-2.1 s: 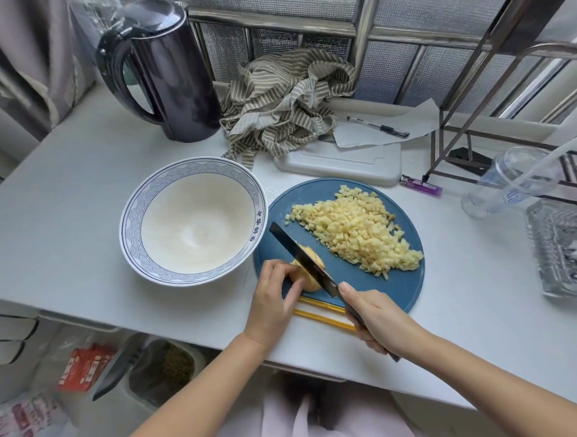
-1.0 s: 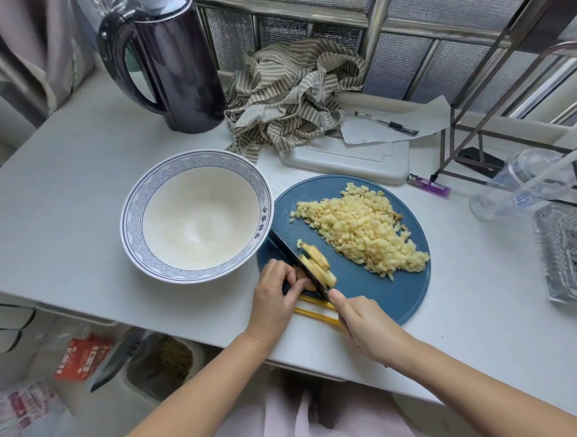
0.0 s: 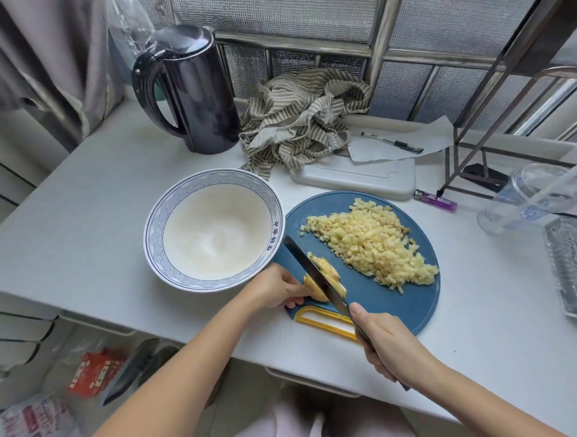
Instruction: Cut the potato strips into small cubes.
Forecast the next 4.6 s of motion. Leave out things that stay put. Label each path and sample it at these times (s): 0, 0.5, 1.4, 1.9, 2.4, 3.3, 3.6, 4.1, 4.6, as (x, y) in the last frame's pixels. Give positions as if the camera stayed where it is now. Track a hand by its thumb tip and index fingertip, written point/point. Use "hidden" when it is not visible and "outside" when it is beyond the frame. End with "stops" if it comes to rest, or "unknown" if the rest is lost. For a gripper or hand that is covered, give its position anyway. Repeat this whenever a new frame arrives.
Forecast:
black kitchen knife: (343, 309) (338, 308) (330, 302) (331, 306) (355, 286) (385, 320) (374, 322) (348, 296) (362, 295)
left hand: (317, 287)/(305, 294) (315, 288)/(304, 296) (318, 291)/(308, 295) (315, 288)/(309, 297) (314, 291)/(307, 300) (311, 289)/(335, 262) (317, 291)/(334, 257) (321, 298)/(318, 260) (336, 290)/(320, 257)
right hand: (349, 303)/(373, 345) (343, 305)/(365, 342) (337, 301)/(361, 336) (340, 299)/(359, 342) (359, 278)/(376, 321) (396, 322)/(412, 367) (383, 330)/(393, 369) (354, 300)/(372, 334) (370, 298)/(387, 330)

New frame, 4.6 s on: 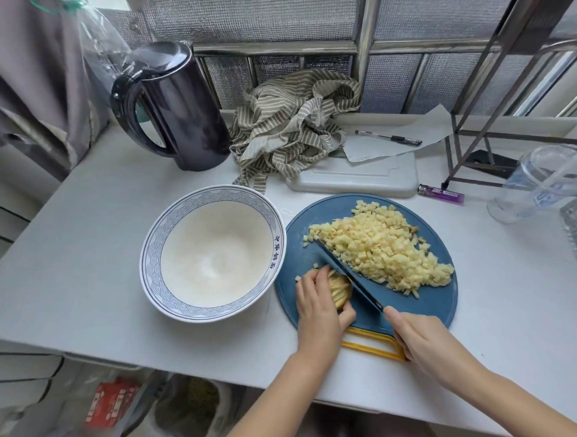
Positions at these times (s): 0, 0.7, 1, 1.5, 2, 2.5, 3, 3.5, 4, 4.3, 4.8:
black kitchen knife: (377, 305) (378, 301) (381, 302) (386, 304) (387, 305) (396, 308) (388, 305) (376, 295) (392, 295) (384, 309) (382, 309)
left hand: (348, 302)/(327, 268) (312, 283)/(299, 285) (326, 250)/(318, 242) (356, 295)/(323, 270) (353, 296)/(323, 276) (345, 292)/(326, 278) (339, 291)/(320, 281) (341, 290)/(321, 280) (358, 301)/(320, 280) (352, 303)/(318, 285) (349, 297)/(317, 286)
right hand: (385, 309)/(408, 340) (388, 304)/(410, 341) (390, 302)/(410, 338) (392, 301)/(420, 336) (392, 303)/(427, 335) (412, 314)/(436, 345) (398, 308)/(427, 340) (381, 293)/(417, 319) (398, 293)/(429, 324) (396, 310)/(424, 339) (390, 311)/(424, 342)

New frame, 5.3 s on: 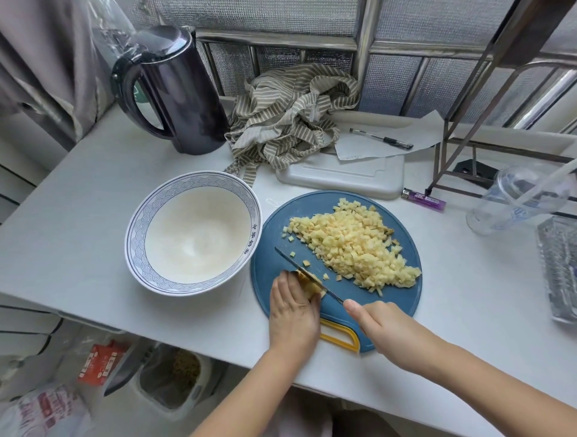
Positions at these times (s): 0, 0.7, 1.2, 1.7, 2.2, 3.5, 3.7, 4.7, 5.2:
black kitchen knife: (337, 298) (329, 297) (345, 294) (338, 306) (339, 305) (331, 305) (331, 306) (335, 300) (329, 308)
bunch of potato strips: (310, 285) (308, 286) (304, 287) (305, 287) (306, 286) (306, 286) (307, 286) (302, 289) (299, 289)
right hand: (344, 298)/(374, 331) (337, 292)/(361, 325) (347, 287)/(367, 323) (344, 303)/(371, 337) (345, 302)/(369, 338) (337, 299)/(361, 334) (336, 302)/(361, 337) (339, 292)/(357, 335) (335, 300)/(356, 341)

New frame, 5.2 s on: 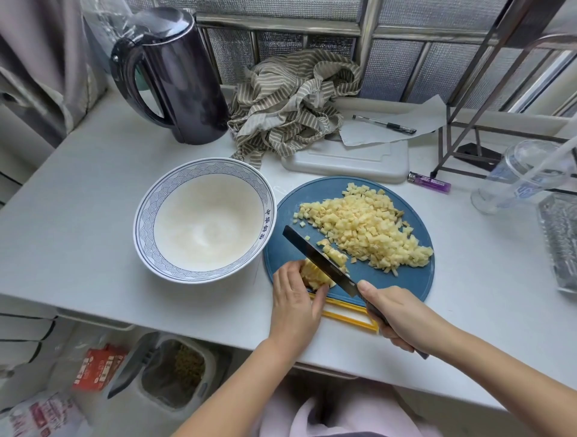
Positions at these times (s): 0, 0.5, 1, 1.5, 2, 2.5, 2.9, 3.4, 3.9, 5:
black kitchen knife: (351, 287) (350, 288) (347, 285) (340, 282) (335, 280) (351, 279) (344, 284) (340, 281) (336, 281) (355, 267)
left hand: (326, 283)/(303, 261) (326, 282)/(303, 262) (325, 281)/(303, 261) (323, 280)/(302, 260) (323, 282)/(304, 261) (323, 284)/(305, 264) (324, 282)/(305, 261) (322, 279)/(307, 262) (321, 281)/(306, 262) (349, 294)/(295, 251)
right hand: (357, 280)/(380, 318) (355, 279)/(380, 319) (351, 276)/(378, 314) (345, 277)/(373, 311) (340, 277)/(365, 312) (355, 270)/(376, 311) (350, 276)/(373, 316) (343, 272)/(370, 314) (342, 278)/(369, 310) (359, 258)/(380, 292)

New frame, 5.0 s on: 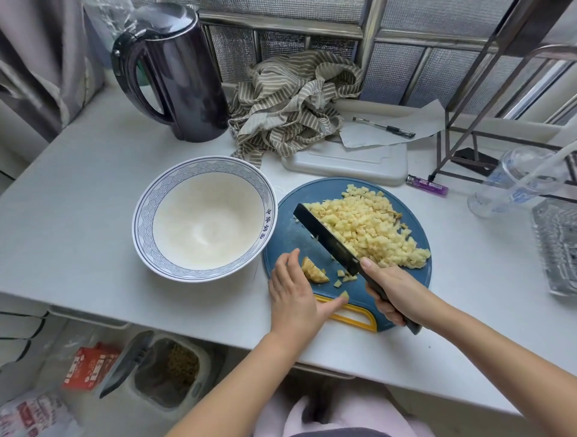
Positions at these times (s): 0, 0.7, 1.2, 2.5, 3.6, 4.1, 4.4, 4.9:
black kitchen knife: (355, 268) (348, 283) (346, 287) (333, 282) (335, 290) (339, 285) (342, 280) (332, 284)
left hand: (348, 295)/(295, 251) (319, 280)/(297, 259) (321, 281)/(303, 268) (319, 282)/(304, 267) (309, 275)/(298, 272) (309, 273)/(301, 271) (311, 276)/(302, 268) (312, 272)/(300, 271)
right hand: (359, 259)/(379, 292) (353, 277)/(378, 317) (350, 279)/(375, 318) (337, 271)/(356, 310) (339, 284)/(363, 324) (345, 280)/(366, 318) (345, 272)/(363, 315) (338, 276)/(359, 316)

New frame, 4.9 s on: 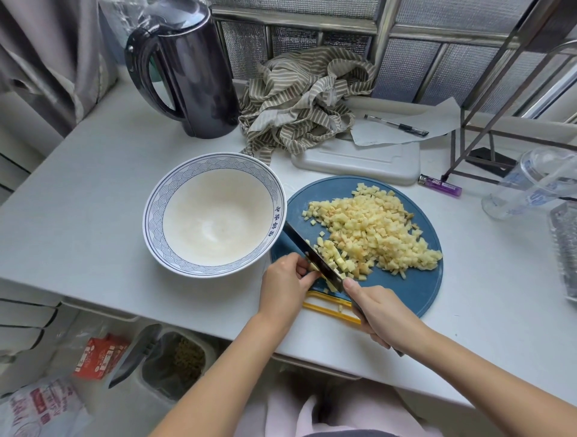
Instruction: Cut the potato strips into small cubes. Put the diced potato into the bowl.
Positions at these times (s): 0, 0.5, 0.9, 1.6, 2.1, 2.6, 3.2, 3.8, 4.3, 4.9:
black kitchen knife: (340, 284) (327, 273) (347, 239) (395, 232) (429, 226) (424, 234) (413, 236) (454, 222) (461, 274) (440, 280)
left hand: (320, 271)/(308, 270) (320, 271)/(312, 266) (336, 287)/(305, 272) (388, 190)/(362, 197) (335, 197)/(337, 199) (348, 305)/(328, 310) (344, 233)/(342, 241) (357, 210)/(357, 210) (365, 235)/(337, 208) (409, 247)/(379, 211)
right hand: (346, 276)/(368, 317) (330, 264)/(349, 301) (350, 229)/(359, 268) (408, 217)/(405, 272) (437, 210)/(445, 260) (431, 222)/(444, 269) (420, 222)/(433, 270) (451, 222)/(460, 257) (458, 286)/(468, 310) (449, 278)/(438, 315)

